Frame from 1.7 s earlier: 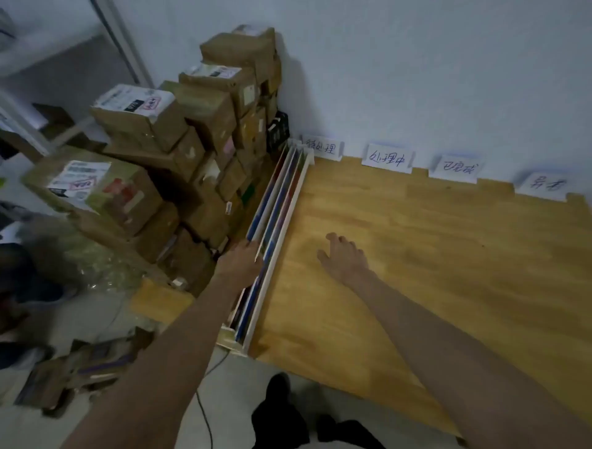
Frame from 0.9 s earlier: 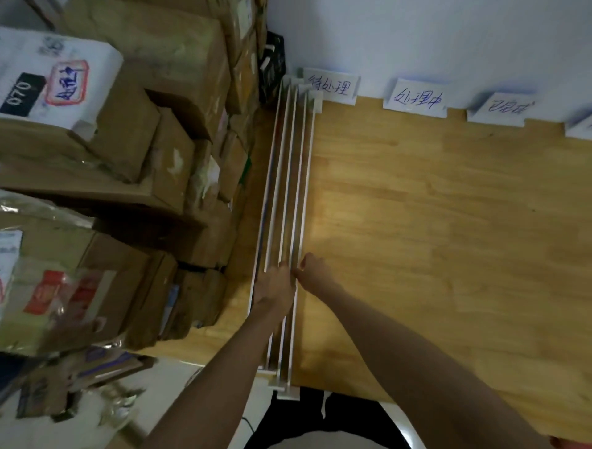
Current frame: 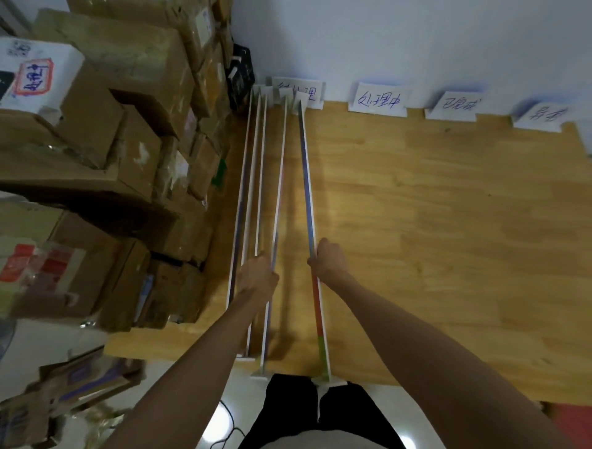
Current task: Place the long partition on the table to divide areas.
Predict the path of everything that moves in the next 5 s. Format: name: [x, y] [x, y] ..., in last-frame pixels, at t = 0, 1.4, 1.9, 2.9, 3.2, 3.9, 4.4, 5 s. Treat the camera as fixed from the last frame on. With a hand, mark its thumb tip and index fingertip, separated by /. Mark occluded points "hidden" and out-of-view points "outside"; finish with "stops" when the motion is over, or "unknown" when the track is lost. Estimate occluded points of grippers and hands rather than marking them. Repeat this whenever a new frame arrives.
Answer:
long blue, red and green partition: [312, 236] outside outside outside outside outside outside outside
long white partition: [276, 233] [488, 262] [519, 232] [531, 232] [531, 233] [530, 233] [527, 233] [529, 219]
left hand: [273, 270]/[268, 263] [488, 313]/[485, 306] [527, 272]/[520, 264] [555, 273]/[544, 266] [558, 274]/[547, 267] [561, 273]/[549, 266] [562, 272]/[546, 266] [575, 234]/[545, 224]
right hand: [311, 258]/[320, 252] outside outside outside outside outside outside outside

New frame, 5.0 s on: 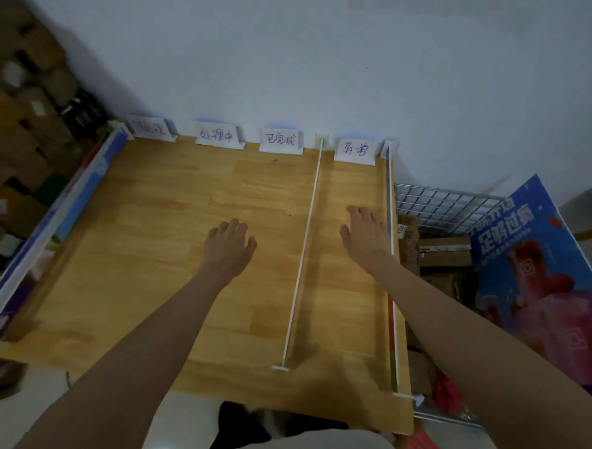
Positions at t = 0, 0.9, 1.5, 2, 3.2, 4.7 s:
long white partition with green end: [67, 227] [67, 227] [67, 227] [67, 227] [76, 232] [197, 247]
long white partition with dark end: [53, 225] [53, 225] [53, 225] [53, 225] [37, 228] [90, 240]
left hand: [252, 236]/[244, 229] [7, 279]/[6, 262] outside [3, 253]/[11, 252] [12, 259]/[10, 258] [68, 282]/[64, 278]
right hand: [345, 224]/[350, 209] [113, 248]/[127, 224] [68, 227]/[82, 212] [54, 234]/[70, 228] [41, 264]/[57, 260] [176, 288]/[187, 284]

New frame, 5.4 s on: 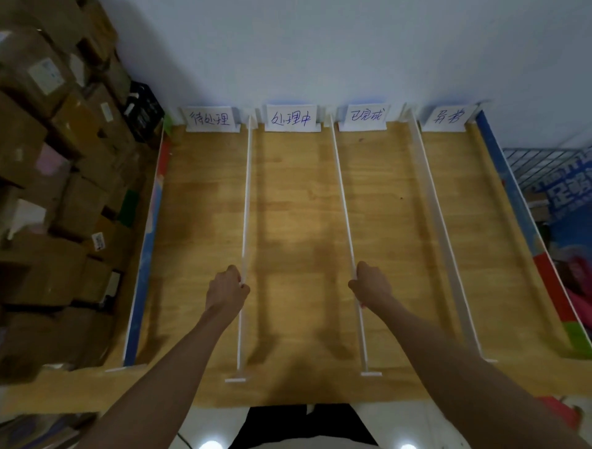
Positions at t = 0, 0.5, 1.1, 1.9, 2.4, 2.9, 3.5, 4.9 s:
long white partition with green end: [349, 236] [343, 230] [347, 231] [338, 231] stops
long blue partition with purple end: [150, 236] [150, 236] [150, 236] [150, 236] [150, 236] [150, 236] [153, 238] [142, 250]
left hand: [243, 284]/[238, 281] [245, 279]/[240, 276] [240, 285]/[235, 275] [240, 284]/[236, 274] [235, 279]/[221, 271] [150, 318]/[142, 316] [138, 326]/[133, 303] [131, 298]/[129, 285]
right hand: [354, 282]/[359, 278] [346, 281]/[354, 275] [347, 284]/[356, 277] [337, 281]/[346, 274] [337, 271]/[349, 260] [285, 284]/[296, 270] [230, 330]/[248, 313] [222, 295]/[236, 273]

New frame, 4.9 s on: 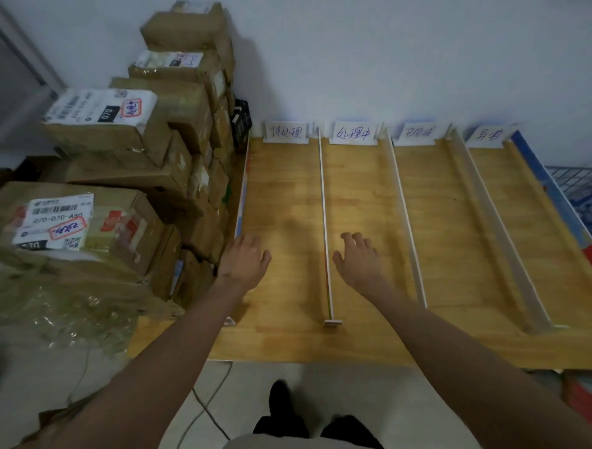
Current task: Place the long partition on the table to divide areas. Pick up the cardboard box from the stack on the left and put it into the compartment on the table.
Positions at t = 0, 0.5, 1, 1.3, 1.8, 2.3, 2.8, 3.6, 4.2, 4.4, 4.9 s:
cardboard box with white label and red tape: [81, 227] [81, 227] [81, 227] [81, 227] [89, 226] [142, 253] [323, 263] [498, 237] [489, 196] [468, 175] [426, 156]
left hand: [266, 248]/[258, 243] [252, 291]/[237, 287] [69, 316]/[53, 303] outside outside [48, 219]/[47, 214] [249, 221]/[235, 206] [427, 233]/[404, 218] [439, 196]/[417, 188] [427, 175]/[409, 171] [398, 162]/[385, 159]
right hand: [337, 251]/[344, 237] [333, 263]/[334, 243] [213, 254]/[229, 237] [125, 214]/[168, 200] [116, 209]/[132, 212] [165, 267]/[191, 252] [355, 275]/[358, 280] [520, 243]/[513, 248] [502, 197]/[497, 209] [479, 175]/[480, 191] [432, 160]/[434, 175]

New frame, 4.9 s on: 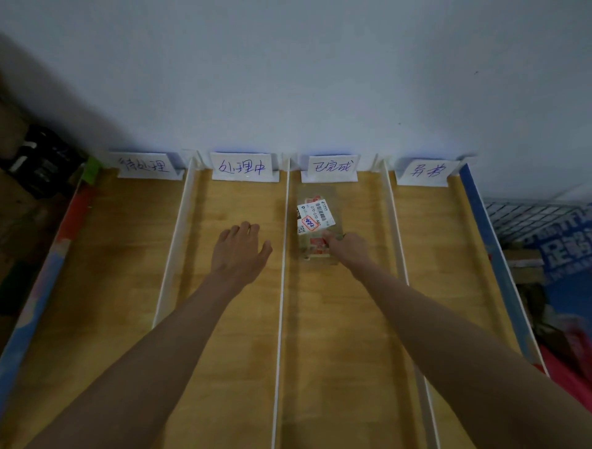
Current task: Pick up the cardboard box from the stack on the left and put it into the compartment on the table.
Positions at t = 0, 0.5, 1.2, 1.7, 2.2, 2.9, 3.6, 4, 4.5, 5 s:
cardboard box with white label and red tape: [318, 222] [309, 208] stops
left hand: [266, 240]/[254, 229] [262, 238]/[251, 230] [234, 266]/[217, 247] outside unknown
right hand: [324, 231]/[332, 248] [312, 219]/[321, 230] [332, 252]/[343, 225] outside/[276, 394] outside unknown

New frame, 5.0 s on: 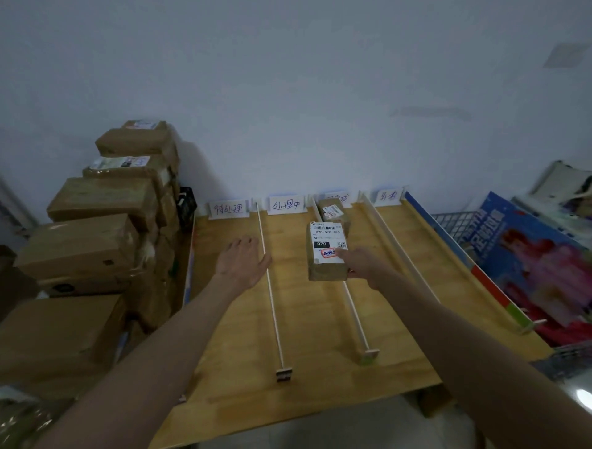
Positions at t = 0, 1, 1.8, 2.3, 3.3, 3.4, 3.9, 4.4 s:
small cardboard box with white 070 label: [327, 250] [305, 217] [273, 215] stops
left hand: [268, 251]/[256, 243] [269, 223]/[257, 222] [254, 226]/[246, 224] [253, 220]/[245, 220] [236, 227]/[218, 222] [221, 228]/[201, 224] [106, 229]/[88, 235] [38, 227]/[27, 240]
right hand: [337, 251]/[333, 259] [310, 217]/[312, 227] [279, 220]/[282, 227] [288, 210]/[291, 210] [292, 212]/[294, 203] [282, 212]/[285, 202] [194, 212]/[205, 208] [103, 218]/[129, 238]

